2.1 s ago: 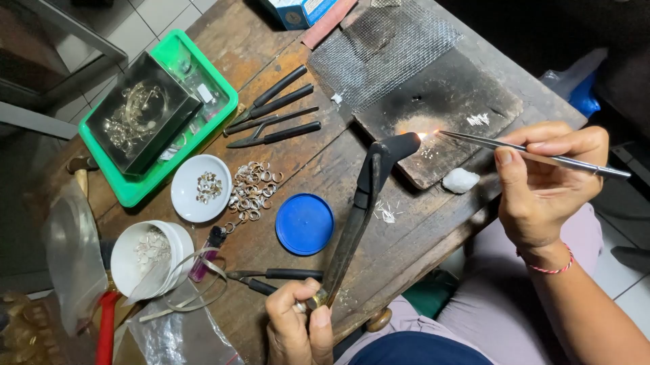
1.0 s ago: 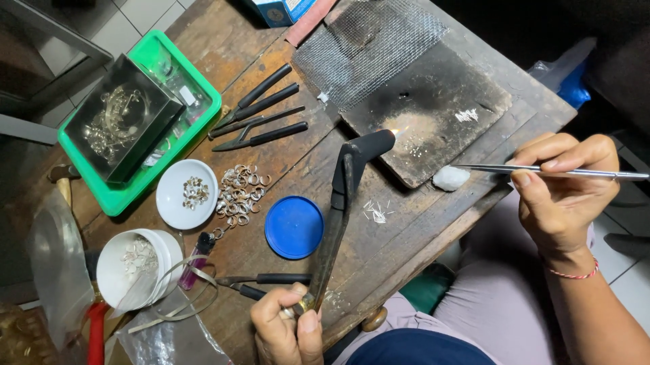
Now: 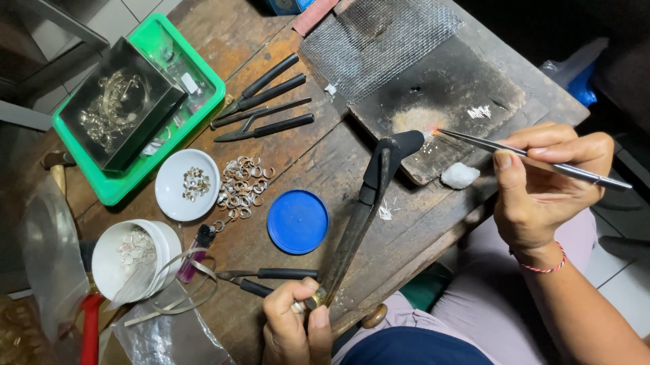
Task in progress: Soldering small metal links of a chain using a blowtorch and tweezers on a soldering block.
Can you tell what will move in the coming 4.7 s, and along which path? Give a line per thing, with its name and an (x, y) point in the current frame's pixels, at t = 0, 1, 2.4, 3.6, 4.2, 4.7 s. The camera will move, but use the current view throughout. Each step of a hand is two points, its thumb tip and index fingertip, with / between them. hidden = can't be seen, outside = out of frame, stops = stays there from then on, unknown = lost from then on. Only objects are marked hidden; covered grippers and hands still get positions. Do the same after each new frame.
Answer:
blowtorch with black nozzle: (363, 213) (364, 212) (348, 209) (335, 212) (346, 208) (342, 206)
long steel tweezers: (532, 158) (534, 158) (534, 155) (527, 198) (467, 225) (411, 221)
left hand: (318, 310)/(311, 292) (321, 310)/(310, 291) (316, 313)/(301, 294) (303, 318)/(290, 296) (303, 320)/(296, 295) (309, 320)/(293, 289)
right hand: (507, 146)/(546, 156) (507, 147)/(545, 156) (508, 143)/(545, 152) (492, 194)/(550, 191) (450, 229)/(457, 228) (442, 206)/(423, 225)

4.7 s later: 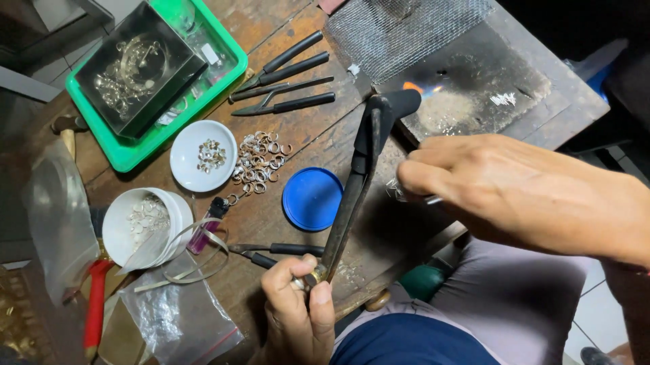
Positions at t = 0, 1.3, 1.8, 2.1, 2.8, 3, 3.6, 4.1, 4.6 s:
blowtorch with black nozzle: (359, 185) (371, 191) (373, 189) (373, 189) (363, 187) (365, 187) (367, 188) stops
long steel tweezers: (431, 200) (548, 142) (551, 140) (553, 140) (570, 166) (572, 167) (573, 143) (545, 142) (544, 141)
left hand: (321, 293)/(305, 263) (329, 284)/(319, 265) (330, 284)/(320, 265) (330, 286)/(317, 267) (326, 286)/(315, 267) (327, 286)/(315, 266) (326, 286)/(314, 265) (329, 285)/(321, 267) (326, 283)/(320, 266)
right hand: (462, 187)/(443, 203) (521, 131)/(557, 139) (524, 129)/(563, 138) (525, 130)/(565, 138) (550, 158)/(587, 165) (548, 159)/(583, 167) (558, 132)/(596, 141) (520, 128)/(556, 139) (517, 128)/(553, 138)

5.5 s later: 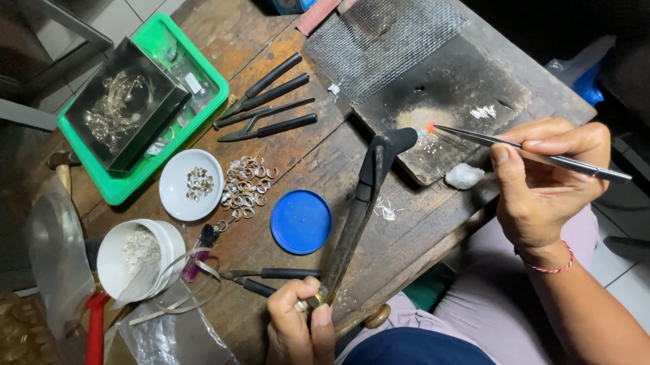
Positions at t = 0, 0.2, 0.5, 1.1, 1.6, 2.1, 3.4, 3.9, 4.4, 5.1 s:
blowtorch with black nozzle: (362, 207) (362, 207) (347, 208) (358, 209) (354, 207) (344, 207) (362, 202) (366, 202) (358, 202) (338, 211)
long steel tweezers: (530, 152) (531, 152) (531, 152) (533, 151) (532, 152) (535, 150) (536, 152) (536, 151) (536, 149) (608, 123)
left hand: (320, 310)/(313, 289) (320, 307)/(314, 288) (316, 314)/(303, 293) (321, 309)/(311, 289) (320, 309)/(308, 288) (317, 310)/(303, 287) (328, 303)/(313, 282) (330, 302)/(316, 280) (325, 304)/(312, 283) (310, 312)/(298, 290)
right hand: (502, 141)/(540, 149) (502, 141)/(540, 149) (503, 141)/(541, 150) (503, 139)/(542, 148) (502, 141)/(540, 149) (506, 140)/(545, 148) (504, 138)/(540, 148) (505, 138)/(541, 147) (505, 137)/(540, 148) (556, 108)/(611, 112)

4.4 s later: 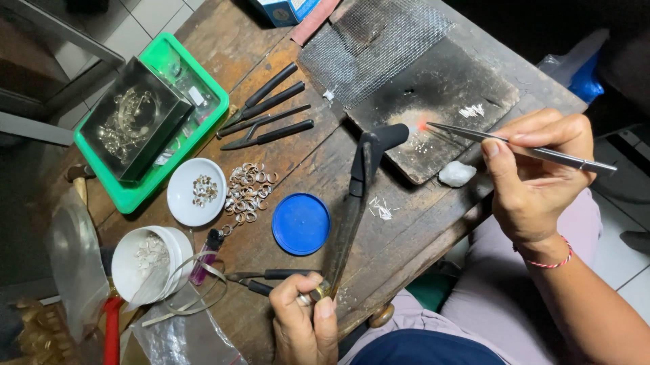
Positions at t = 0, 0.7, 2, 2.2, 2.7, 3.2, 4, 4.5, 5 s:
blowtorch with black nozzle: (353, 205) (334, 214) (353, 211) (353, 211) (338, 209) (355, 210) (362, 210) (358, 210) (355, 209)
long steel tweezers: (520, 147) (584, 119) (481, 223) (472, 221) (458, 220) (515, 158) (518, 154) (531, 153) (548, 168)
left hand: (323, 304)/(311, 284) (309, 312)/(298, 291) (318, 319)/(304, 289) (316, 318)/(305, 288) (313, 317)/(302, 289) (321, 311)/(312, 287) stops
right hand: (490, 137)/(524, 145) (535, 107)/(586, 109) (451, 226)/(476, 222) (441, 223)/(465, 221) (434, 221)/(437, 218) (490, 147)/(521, 156) (490, 143)/(523, 153) (505, 144)/(539, 153) (529, 168)/(563, 166)

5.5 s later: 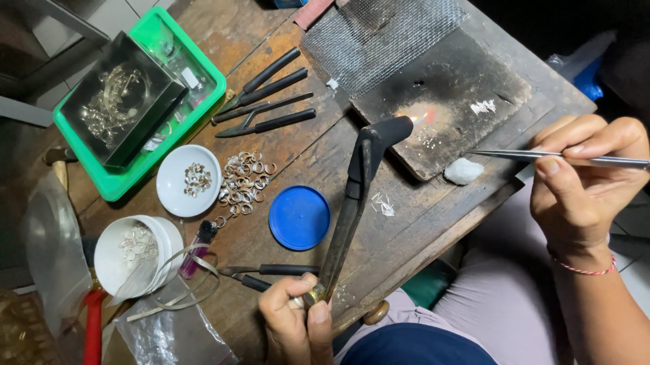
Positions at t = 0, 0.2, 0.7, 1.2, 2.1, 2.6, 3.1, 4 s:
blowtorch with black nozzle: (351, 203) (358, 204) (370, 204) (364, 204) (369, 203) (365, 203) (369, 203) (340, 203)
long steel tweezers: (562, 158) (548, 148) (536, 153) (535, 149) (537, 150) (536, 149) (536, 148) (580, 115)
right hand: (543, 155)/(578, 156) (529, 136)/(567, 145) (509, 140)/(544, 148) (508, 139)/(542, 147) (508, 139)/(542, 147) (508, 137)/(540, 146) (506, 136)/(542, 145) (546, 102)/(613, 100)

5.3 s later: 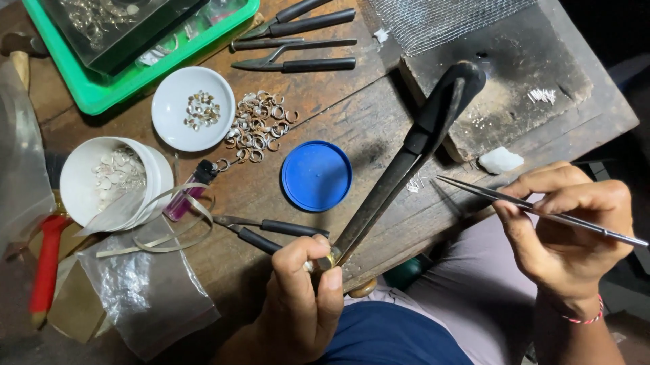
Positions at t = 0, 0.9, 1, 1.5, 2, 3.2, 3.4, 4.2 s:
blowtorch with black nozzle: (402, 164) (402, 165) (401, 166) (400, 167) (373, 163) (391, 167) stops
long steel tweezers: (540, 211) (508, 203) (506, 205) (467, 215) (585, 139) (579, 150) (579, 149) (620, 160)
left hand: (331, 278)/(321, 247) (329, 278)/(322, 247) (330, 278)/(322, 244) (330, 280)/(318, 245) (322, 259)/(310, 238) (331, 267)/(324, 243) (334, 267)/(327, 243) (337, 268)/(323, 241)
right hand: (501, 202)/(552, 208) (477, 192)/(522, 203) (474, 196)/(517, 205) (452, 197)/(461, 210) (558, 132)/(610, 147) (557, 138)/(599, 157) (555, 137)/(600, 156) (601, 149)/(641, 162)

